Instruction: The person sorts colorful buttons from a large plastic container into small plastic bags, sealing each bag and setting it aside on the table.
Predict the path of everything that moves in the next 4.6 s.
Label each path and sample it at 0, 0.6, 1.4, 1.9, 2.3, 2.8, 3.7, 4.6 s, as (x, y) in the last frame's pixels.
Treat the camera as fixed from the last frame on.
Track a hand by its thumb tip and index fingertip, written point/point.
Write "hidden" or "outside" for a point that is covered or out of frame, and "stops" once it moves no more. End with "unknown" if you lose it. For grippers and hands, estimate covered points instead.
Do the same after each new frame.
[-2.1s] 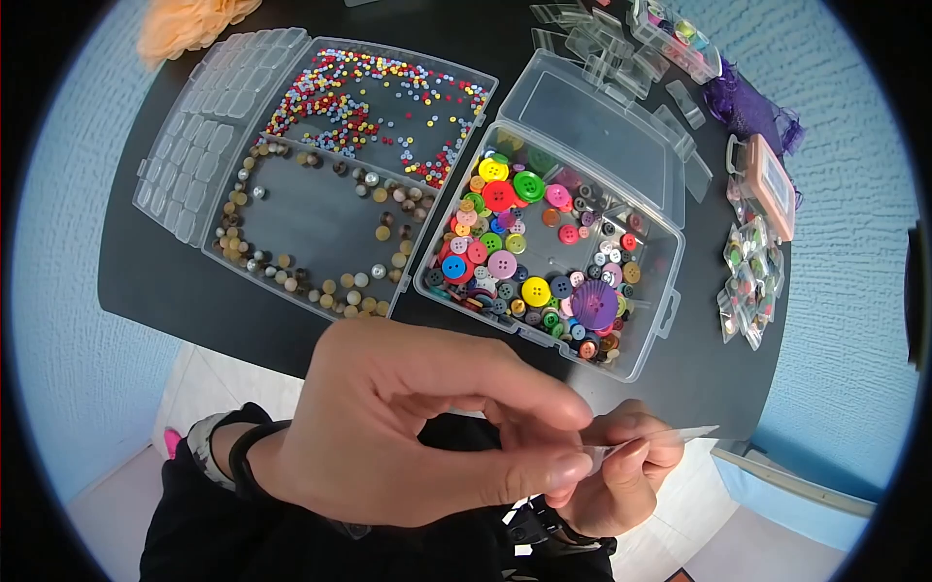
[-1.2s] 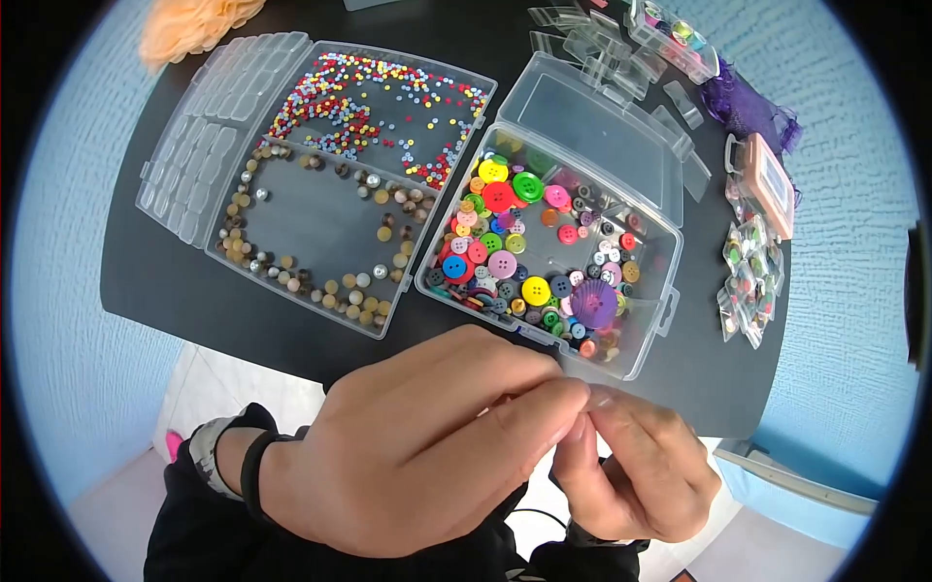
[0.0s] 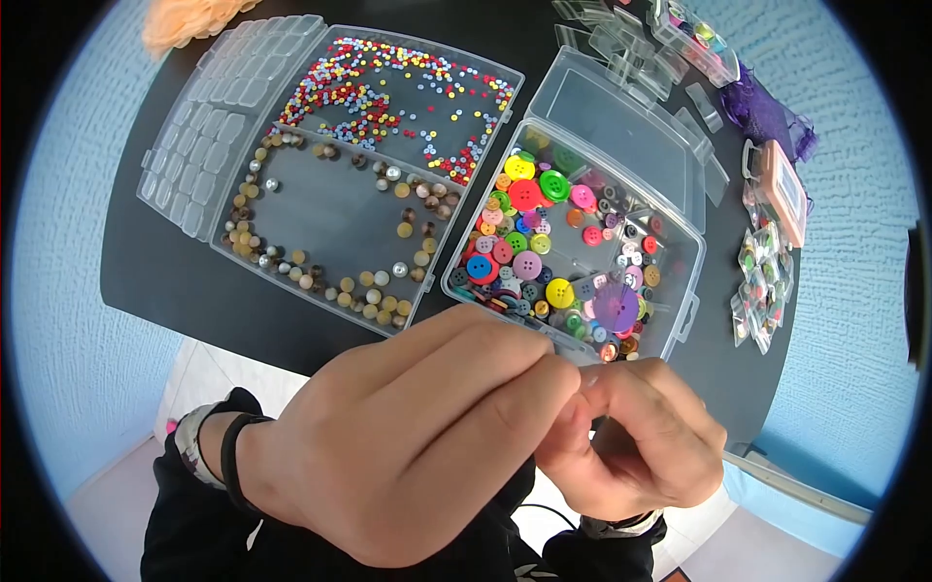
small clear zip bag: (587, 343) (576, 358) (577, 372) (577, 391) (582, 423) (575, 417) (557, 399) (545, 443)
left hand: (532, 382)/(555, 358) (532, 376)/(557, 351) (549, 389)/(564, 369) (546, 438)/(543, 412) (523, 480)/(549, 460) (506, 485)/(540, 460) (504, 458)/(514, 437) (495, 457)/(507, 443)
right hand: (545, 388)/(570, 379) (539, 385)/(573, 370) (543, 395)/(571, 397) (532, 434)/(569, 417) (542, 504)/(572, 468) (538, 487)/(562, 463) (515, 461)/(542, 432) (552, 455)/(643, 338)

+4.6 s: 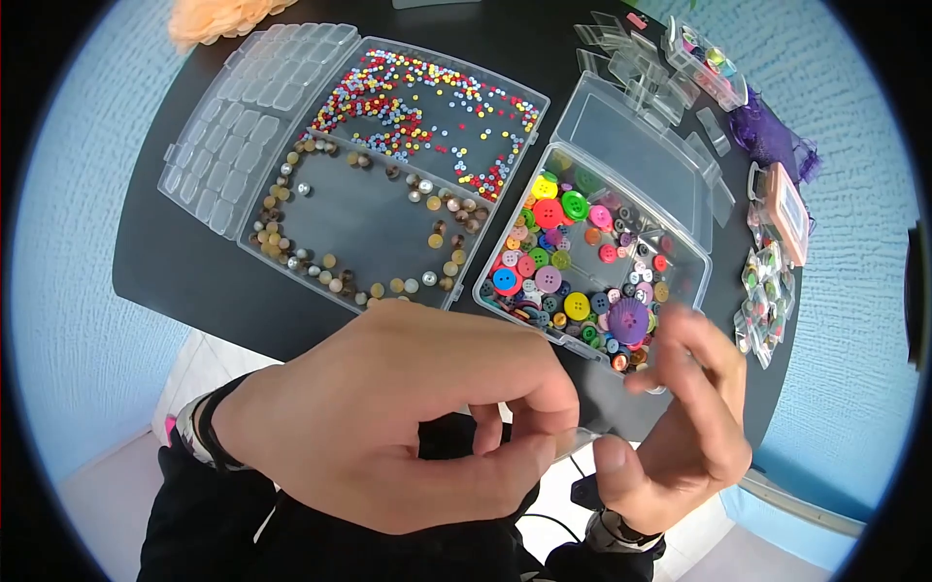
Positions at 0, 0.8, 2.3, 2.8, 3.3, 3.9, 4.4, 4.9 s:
small clear zip bag: (571, 436) (577, 497) (642, 57) (742, 86) (660, 63) (657, 82) hidden hidden
left hand: (525, 450)/(538, 436) (572, 487)/(570, 470) (643, 71)/(645, 37) (745, 64)/(730, 63) (668, 37)/(654, 41) (626, 71)/(648, 82) (677, 95)/(683, 98) (730, 189)/(755, 176)
right hand: (573, 450)/(657, 343) (593, 488)/(580, 468) (717, 379)/(698, 389) (745, 367)/(707, 399) (760, 310)/(759, 299) (734, 248)/(731, 220) (769, 260)/(763, 242) (753, 264)/(752, 249)

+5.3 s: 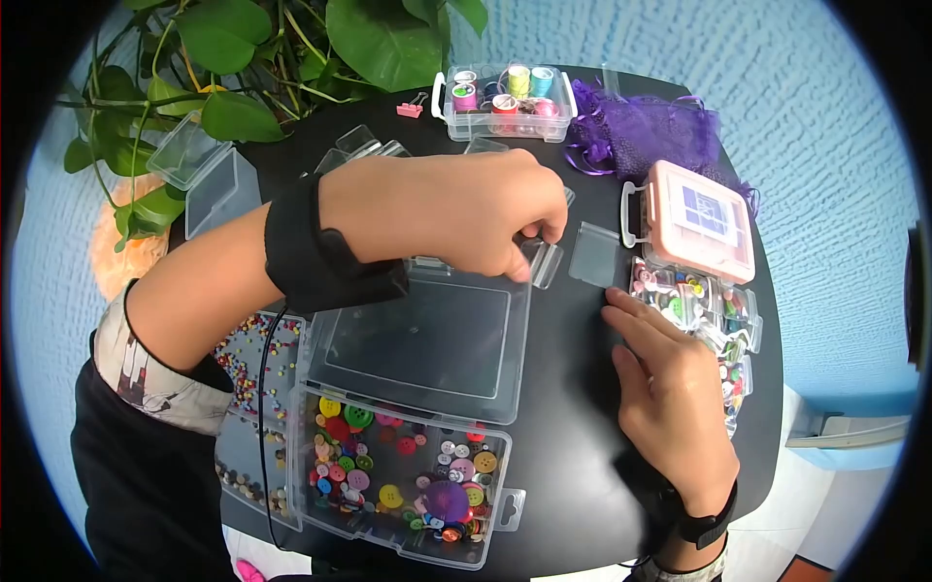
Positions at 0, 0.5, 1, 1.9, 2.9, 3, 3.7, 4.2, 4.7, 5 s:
small clear zip bag: (536, 260) (539, 260) (499, 435) (337, 441) hidden hidden (366, 464) (355, 474) (342, 484) (369, 514)
left hand: (509, 267)/(540, 236) (507, 249)/(522, 237) (435, 470)/(463, 416) (297, 446)/(311, 409) (336, 489)/(317, 475) (339, 488)/(318, 477) (319, 470)/(299, 471) (332, 505)/(301, 459) (290, 467)/(289, 477) (304, 476)/(299, 498)
right hand: (634, 356)/(618, 318) (629, 355)/(615, 319) (551, 445)/(535, 416) (378, 478)/(365, 463) (368, 486)/(359, 468) (371, 484)/(361, 468) (383, 486)/(373, 473) (372, 490)/(359, 473) (378, 498)/(351, 460) (367, 542)/(356, 391)

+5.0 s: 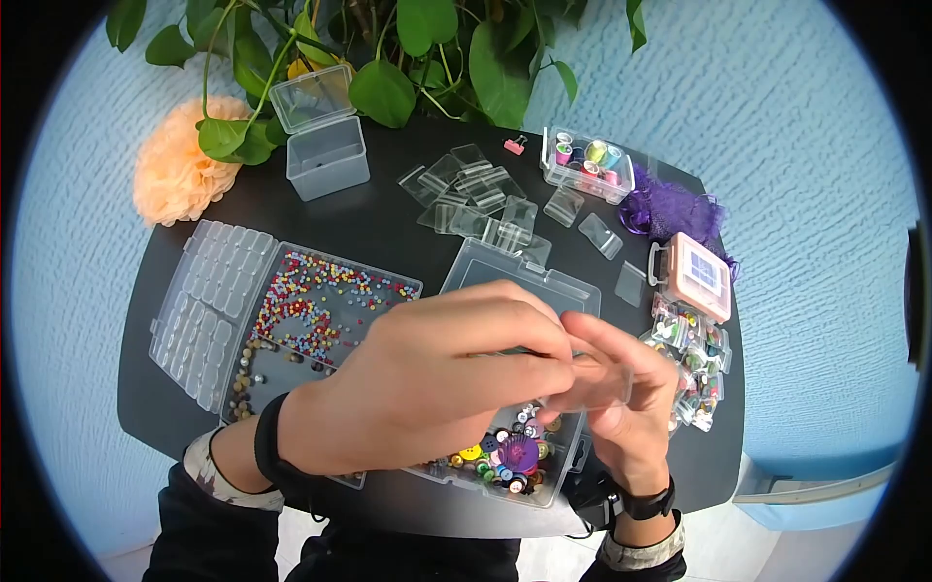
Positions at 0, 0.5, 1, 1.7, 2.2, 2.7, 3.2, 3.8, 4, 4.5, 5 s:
small clear zip bag: (590, 384) (583, 359) (556, 360) (540, 371) (552, 379) (524, 396) (521, 408) (512, 408) (526, 400) (563, 378) (571, 361)
left hand: (521, 374)/(553, 373) (531, 365)/(555, 344) (546, 364)/(535, 320) (530, 368)/(532, 350) (514, 392)/(537, 374) (484, 401)/(502, 384) (454, 416)/(510, 419) (492, 427)/(515, 422) (499, 426)/(498, 414) (500, 206)/(506, 198) (489, 201)/(493, 170)
right hand: (585, 407)/(574, 311) (565, 377)/(580, 301) (545, 388)/(571, 307) (564, 380)/(544, 301) (541, 401)/(531, 326) (536, 401)/(485, 372) (542, 403)/(474, 401) (534, 382)/(471, 404) (526, 386)/(477, 406) (592, 358)/(517, 362) (597, 340)/(524, 346)

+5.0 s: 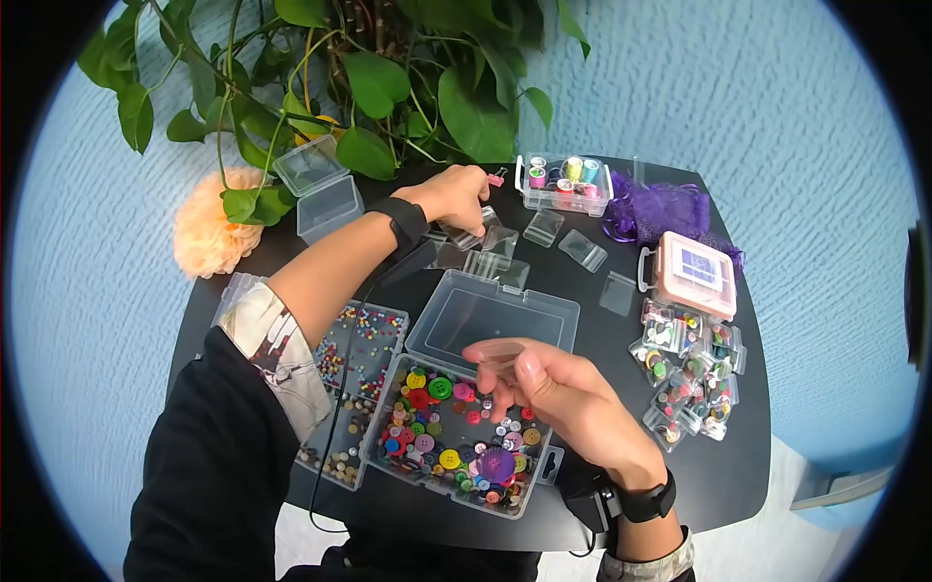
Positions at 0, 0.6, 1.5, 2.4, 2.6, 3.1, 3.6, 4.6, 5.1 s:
small clear zip bag: (504, 368) (500, 365) (504, 396) (481, 405) (502, 386) (504, 382) (502, 387) (491, 410) (490, 414)
small clear zip bag: (475, 224) (478, 196) hidden hidden hidden hidden hidden hidden hidden
large green button: (440, 387) (440, 387) hidden (404, 396) (424, 424) hidden hidden (403, 431) (403, 431)
light pink button: (424, 442) (424, 442) hidden hidden hidden hidden hidden (486, 388) (496, 424)
left hand: (474, 235)/(477, 204) (473, 181)/(473, 182) (440, 462)/(472, 404) (419, 433)/(420, 419) (420, 453)/(427, 440) (423, 471)/(484, 459) (419, 467)/(432, 461) (464, 400)/(490, 378) (473, 400)/(503, 386)
right hand: (518, 346)/(467, 357) (519, 349)/(470, 359) (531, 379)/(470, 372) (505, 384)/(453, 381) (528, 369)/(471, 364) (530, 365)/(476, 361) (525, 370)/(472, 366) (517, 389)/(466, 401) (516, 390)/(463, 405)

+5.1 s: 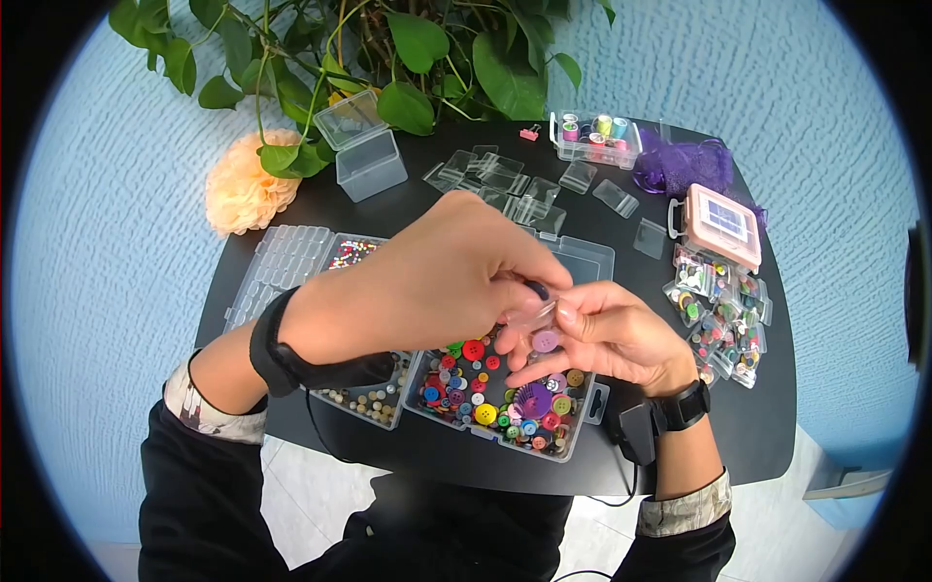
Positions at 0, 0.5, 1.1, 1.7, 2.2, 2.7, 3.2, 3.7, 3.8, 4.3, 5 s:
small clear zip bag: (540, 326) (542, 325) (544, 304) (540, 311) stops
light pink button: (545, 340) (544, 336) (548, 321) (544, 324) stops
small red button: hidden hidden hidden hidden hidden (532, 302) (536, 318) stops
small purple button: hidden hidden hidden hidden (533, 283) (559, 291) (579, 298) (581, 300) (581, 299) (580, 301) (551, 283)
left hand: (525, 309)/(555, 294) (516, 303)/(533, 285) (448, 393)/(492, 371) (468, 353)/(483, 335) (521, 296)/(534, 278) (523, 289)/(542, 272) (520, 287)/(536, 268) (525, 300)/(542, 286) (519, 301)/(539, 287) (538, 281)/(563, 269) (516, 288)/(526, 273)
right hand: (566, 301)/(513, 318) (563, 301)/(510, 314) (568, 286)/(511, 292) (565, 289)/(509, 299) stops

